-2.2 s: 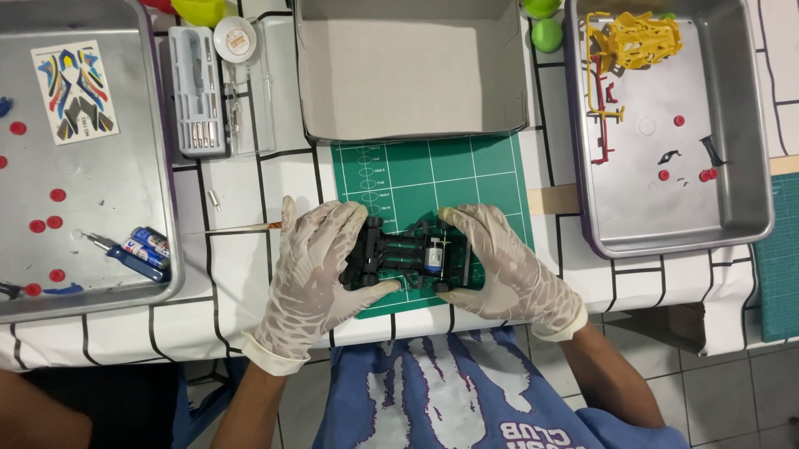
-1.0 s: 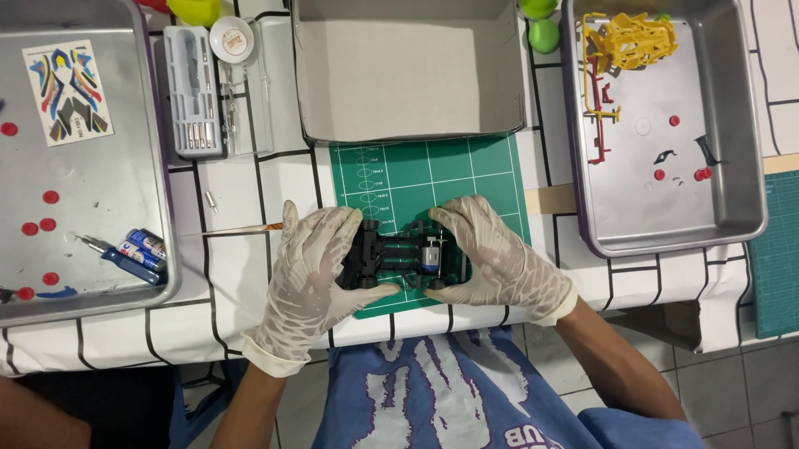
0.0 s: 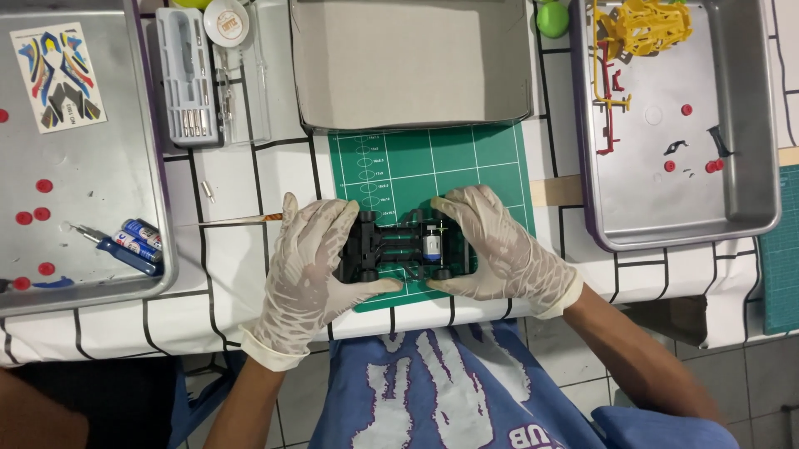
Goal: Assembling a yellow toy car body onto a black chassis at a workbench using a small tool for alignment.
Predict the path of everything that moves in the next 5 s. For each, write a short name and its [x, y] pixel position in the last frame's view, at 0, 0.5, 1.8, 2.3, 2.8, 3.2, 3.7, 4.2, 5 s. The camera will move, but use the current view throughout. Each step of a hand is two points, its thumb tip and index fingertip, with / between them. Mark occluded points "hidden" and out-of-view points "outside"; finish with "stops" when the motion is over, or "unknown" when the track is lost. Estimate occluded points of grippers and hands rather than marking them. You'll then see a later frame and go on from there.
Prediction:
black toy car chassis: [403, 247] [427, 237] [427, 237] [427, 237] [427, 237] [427, 237] [427, 237] [427, 237] [438, 232]
yellow toy car body: [647, 27] [647, 27] [709, 21] outside [614, 181] [458, 212] [448, 221] [443, 220] [449, 227]
left hand: [402, 289]/[355, 203] [398, 300]/[357, 203] [377, 303]/[337, 210] [380, 288]/[352, 212] [408, 294]/[369, 208] [423, 297]/[373, 212] [423, 293]/[372, 204] [425, 295]/[375, 204] [439, 273]/[414, 221]
right hand: [427, 286]/[428, 203] [455, 295]/[457, 189] [686, 38]/outside outside [655, 177]/[668, 128] [499, 208]/[509, 190] [485, 226]/[501, 188] [481, 225]/[494, 172] [501, 240]/[521, 197]

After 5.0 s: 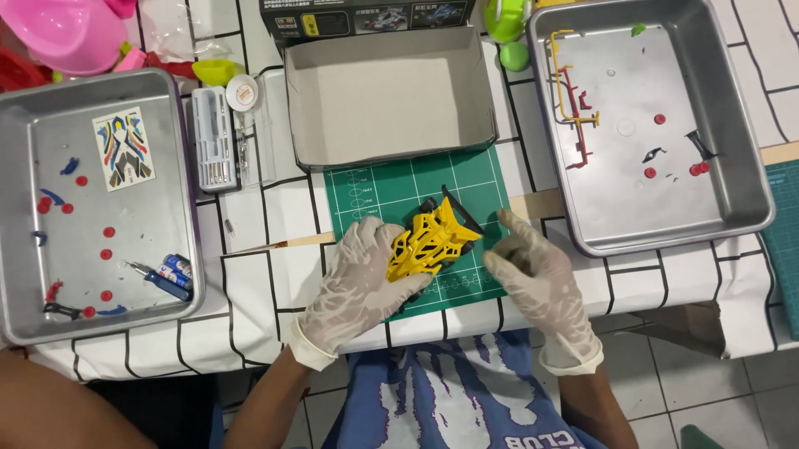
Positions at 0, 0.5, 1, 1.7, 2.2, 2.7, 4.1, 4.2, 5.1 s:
black toy car chassis: [422, 249] [428, 282] [430, 298] [431, 299] [399, 272] [393, 272] [406, 295] [407, 295] [396, 270]
yellow toy car body: [428, 243] [431, 306] [434, 321] [438, 321] [407, 292] [407, 297] [420, 321] [421, 324] [411, 289]
left hand: [426, 287]/[403, 241] [420, 302]/[413, 261] [426, 320]/[423, 271] [424, 309]/[411, 266] [376, 289]/[392, 254] [398, 292]/[381, 237] [425, 316]/[408, 269] [427, 316]/[411, 275] [409, 290]/[385, 254]
right hand: [479, 253]/[501, 214] [429, 320]/[433, 258] [429, 337]/[425, 276] [459, 352]/[455, 264] [651, 171]/[659, 145] [649, 165]/[641, 150] [457, 330]/[439, 302] [453, 317]/[440, 301] [728, 149]/[735, 121]

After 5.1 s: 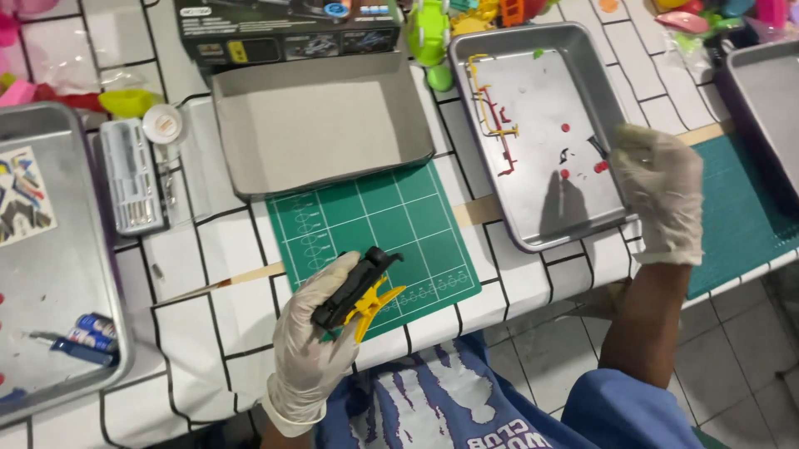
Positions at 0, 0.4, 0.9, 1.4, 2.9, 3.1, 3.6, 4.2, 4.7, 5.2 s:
black toy car chassis: [353, 288] [347, 285] [359, 273] [356, 264] [373, 277] [369, 282] [395, 303] [394, 325] [389, 342] [311, 279]
yellow toy car body: [371, 304] [366, 300] [375, 288] [374, 278] [386, 307] [386, 316] [402, 330] [402, 362] [406, 361] [317, 285]
small black body clip: [564, 156] [564, 150] [505, 185] [500, 177] hidden hidden [412, 314] hidden hidden hidden
left hand: [369, 306]/[341, 273] [368, 306]/[335, 272] [370, 291]/[339, 261] [367, 287]/[343, 251] [380, 287]/[365, 258] [379, 292]/[366, 260] [401, 321]/[389, 279] [404, 328]/[412, 291] [404, 326]/[409, 310] [342, 279]/[306, 241]
right hand: [621, 148]/[622, 125] [564, 162]/[560, 142] [499, 189]/[510, 175] [504, 180]/[527, 149] [395, 282]/[411, 259] [395, 288]/[404, 259] [427, 318]/[417, 250] [417, 346]/[405, 310] [403, 353]/[373, 313] [466, 277]/[458, 234]

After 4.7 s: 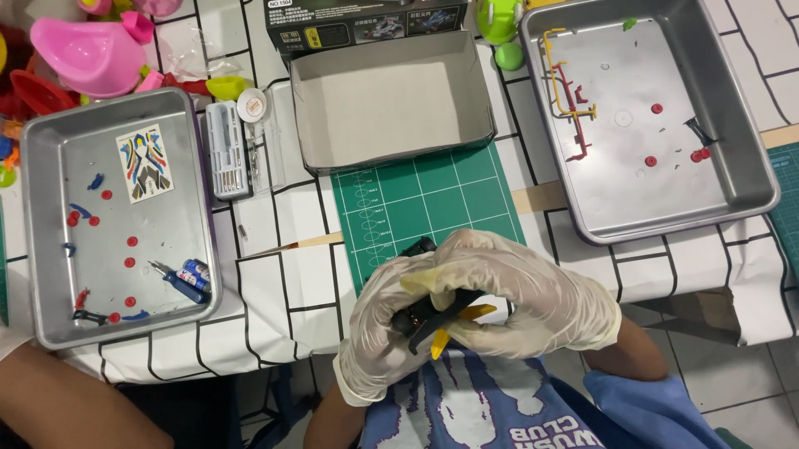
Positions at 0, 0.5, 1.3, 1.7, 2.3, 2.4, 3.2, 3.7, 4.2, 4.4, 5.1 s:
black toy car chassis: [434, 312] [369, 250] [379, 248] [383, 246] [395, 237] [413, 227] [425, 220] stops
yellow toy car body: [449, 332] [374, 257] [378, 250] [383, 244] [396, 233] [413, 224] [425, 218] stops
small red guide roller: [704, 153] [704, 153] [714, 149] hidden hidden hidden [468, 263] stops
left hand: [451, 300]/[458, 284] [398, 252]/[368, 214] [399, 290]/[347, 230] [402, 307]/[334, 232] [410, 302]/[342, 264] [415, 288]/[375, 266] [417, 278]/[411, 267] [416, 278]/[407, 271] [417, 278]/[409, 272] [421, 280]/[408, 272] [417, 285]/[403, 270]
right hand: [446, 320]/[418, 277] [522, 260]/[516, 215] [717, 163]/[704, 152] unknown

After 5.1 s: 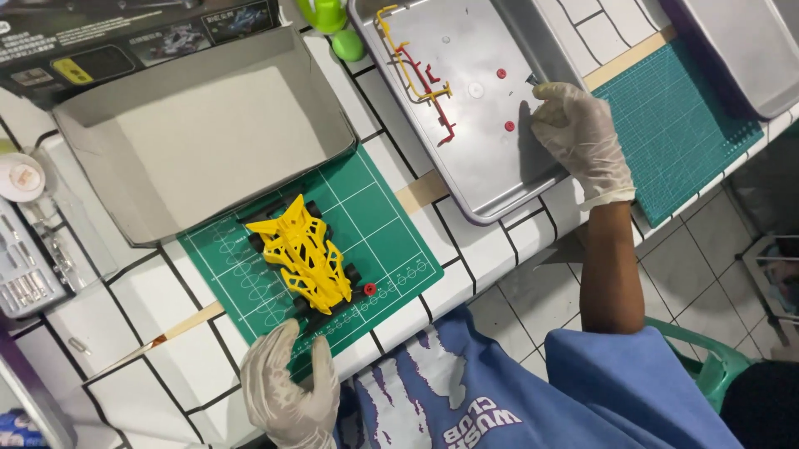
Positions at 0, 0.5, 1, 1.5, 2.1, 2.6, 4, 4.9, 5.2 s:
left hand: [316, 335]/[293, 328] [314, 339]/[289, 336] [311, 336]/[283, 326] [310, 334]/[284, 325] [316, 335]/[284, 326] [317, 333]/[285, 324] [303, 331]/[283, 324] stops
right hand: [535, 122]/[535, 89] [527, 134]/[523, 117] [369, 289]/[361, 278] [369, 293]/[359, 279] [359, 299]/[352, 287] [363, 295]/[349, 283] [364, 287]/[348, 285] stops

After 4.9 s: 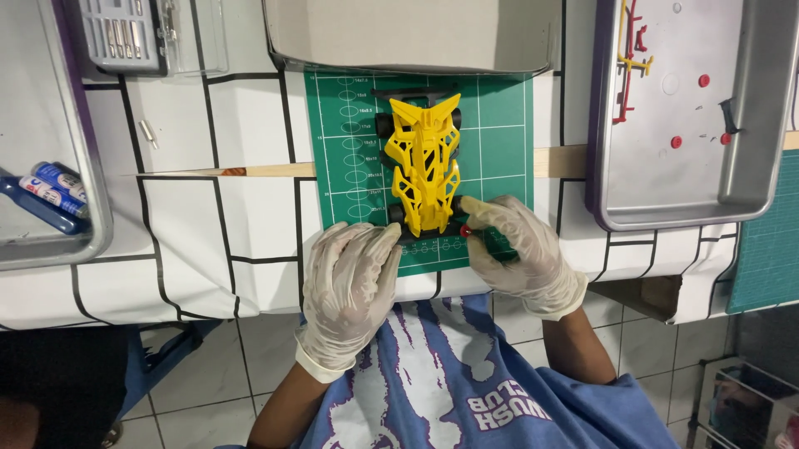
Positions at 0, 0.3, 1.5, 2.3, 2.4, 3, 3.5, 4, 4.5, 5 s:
tiny metal screw: hidden hidden hidden [497, 195] [497, 195] [498, 199] [491, 220] [475, 228] hidden hidden
right hand: [473, 227]/[468, 217] [474, 226]/[468, 220] [475, 224]/[472, 216] [504, 196]/[500, 186] [503, 196]/[505, 180] [496, 200]/[497, 185] [490, 219]/[503, 198] [477, 226]/[495, 186] [477, 234]/[496, 175] [471, 238]/[470, 203]

